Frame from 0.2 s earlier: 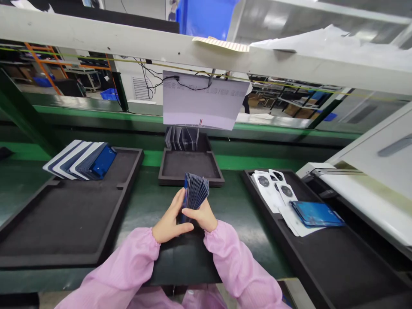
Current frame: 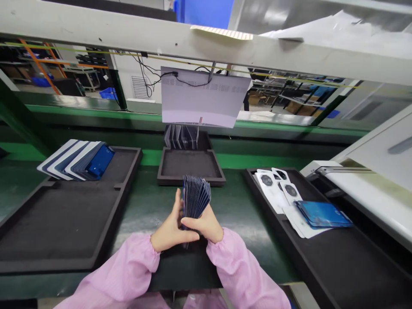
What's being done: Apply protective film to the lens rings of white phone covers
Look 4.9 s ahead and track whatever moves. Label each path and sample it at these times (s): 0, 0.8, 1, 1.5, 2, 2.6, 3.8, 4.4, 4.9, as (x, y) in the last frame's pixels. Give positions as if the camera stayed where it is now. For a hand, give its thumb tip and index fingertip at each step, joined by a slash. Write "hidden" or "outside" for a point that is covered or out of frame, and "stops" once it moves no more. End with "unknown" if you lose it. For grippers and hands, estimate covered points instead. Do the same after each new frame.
stack of white phone covers: (195, 201) (193, 226) (192, 224) (191, 222) (194, 220) (197, 226) (197, 227) (199, 214) (199, 217)
left hand: (197, 232)/(179, 189) (191, 248)/(208, 231) (192, 248)/(205, 235) (194, 251)/(203, 242) (195, 255)/(209, 232) (193, 257)/(205, 241) (182, 242)/(211, 236) (194, 223)/(194, 214) (190, 221)/(187, 205)

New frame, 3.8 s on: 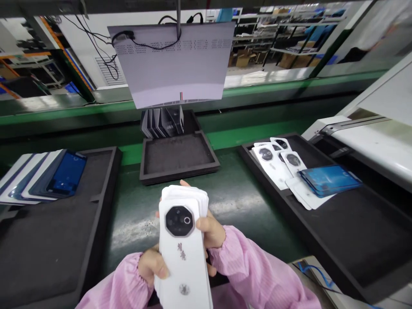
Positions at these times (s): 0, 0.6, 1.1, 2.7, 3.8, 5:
stack of white phone covers: (184, 245) (188, 222) (188, 226) (188, 223) (187, 224) (169, 231)
left hand: (167, 271)/(205, 247) (184, 233)/(186, 217) (179, 231)/(176, 207) (179, 237)/(175, 230) (180, 235)/(176, 228) (162, 237)/(162, 216)
right hand: (195, 225)/(181, 188) (184, 215)/(199, 179) (192, 207)/(203, 179) (214, 189)/(201, 177) (211, 191)/(199, 179) (217, 172)/(216, 176)

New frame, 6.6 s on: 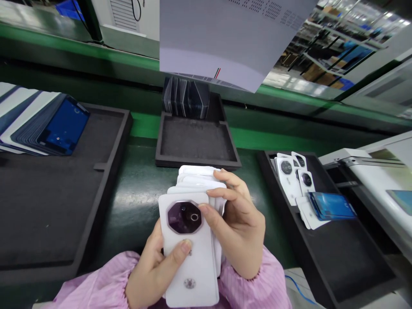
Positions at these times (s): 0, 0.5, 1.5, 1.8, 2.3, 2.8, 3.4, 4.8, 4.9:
stack of white phone covers: (192, 239) (190, 234) (198, 234) (198, 233) (200, 240) (187, 236) (192, 238) (198, 240) (199, 241)
left hand: (190, 235)/(182, 215) (190, 232)/(182, 215) (195, 232)/(186, 211) (196, 232)/(185, 208) (200, 239)/(184, 208) (188, 228)/(169, 198) (194, 243)/(179, 220) stops
right hand: (203, 205)/(209, 198) (204, 202)/(211, 200) (220, 212)/(229, 171) (221, 212)/(229, 172) (215, 215)/(223, 170) unknown

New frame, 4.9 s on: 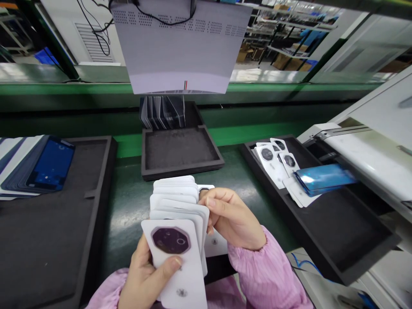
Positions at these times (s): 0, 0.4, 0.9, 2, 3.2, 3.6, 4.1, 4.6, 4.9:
stack of white phone covers: (178, 245) (178, 246) (175, 247) (176, 241) (183, 267) (204, 302) outside (199, 275) (197, 265)
left hand: (177, 249)/(166, 232) (177, 248)/(165, 231) (174, 247)/(162, 226) (169, 234)/(153, 203) (171, 267)/(161, 211) (183, 308)/(173, 251) (186, 304)/(177, 252) (183, 249)/(187, 228) (186, 238)/(192, 225)
right hand: (207, 200)/(203, 209) (207, 199)/(203, 211) (201, 197)/(201, 207) (202, 178)/(197, 181) unknown

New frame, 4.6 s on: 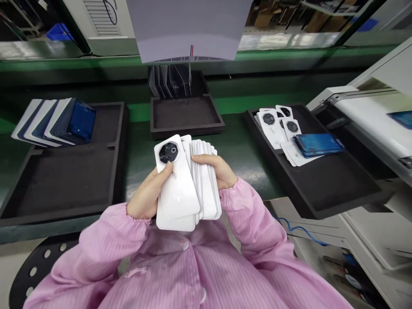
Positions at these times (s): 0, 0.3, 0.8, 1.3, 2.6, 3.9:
stack of white phone covers: (186, 182) (185, 178) (188, 174) (191, 176) (186, 171) (180, 171)
left hand: (175, 164)/(180, 159) (178, 160)/(184, 158) (177, 155)/(183, 153) (180, 153)/(186, 151) (163, 160)/(186, 154) (174, 181)/(169, 148)
right hand: (192, 159)/(184, 153) (194, 151)/(187, 148) (195, 156)/(188, 148) (200, 157)/(192, 148) (188, 162)/(198, 133) (188, 163)/(187, 143)

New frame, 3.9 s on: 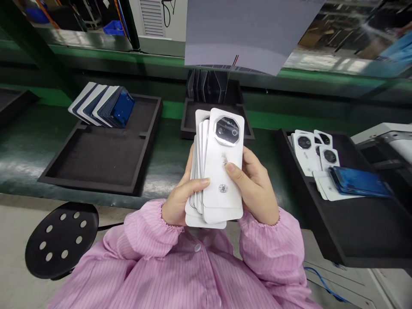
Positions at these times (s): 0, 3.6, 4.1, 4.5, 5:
stack of white phone covers: (216, 169) (212, 165) (218, 161) (226, 167) (221, 177)
left hand: (212, 177)/(207, 146) (205, 185)/(196, 147) (209, 186)/(201, 146) (218, 191)/(208, 147) (213, 188)/(203, 151)

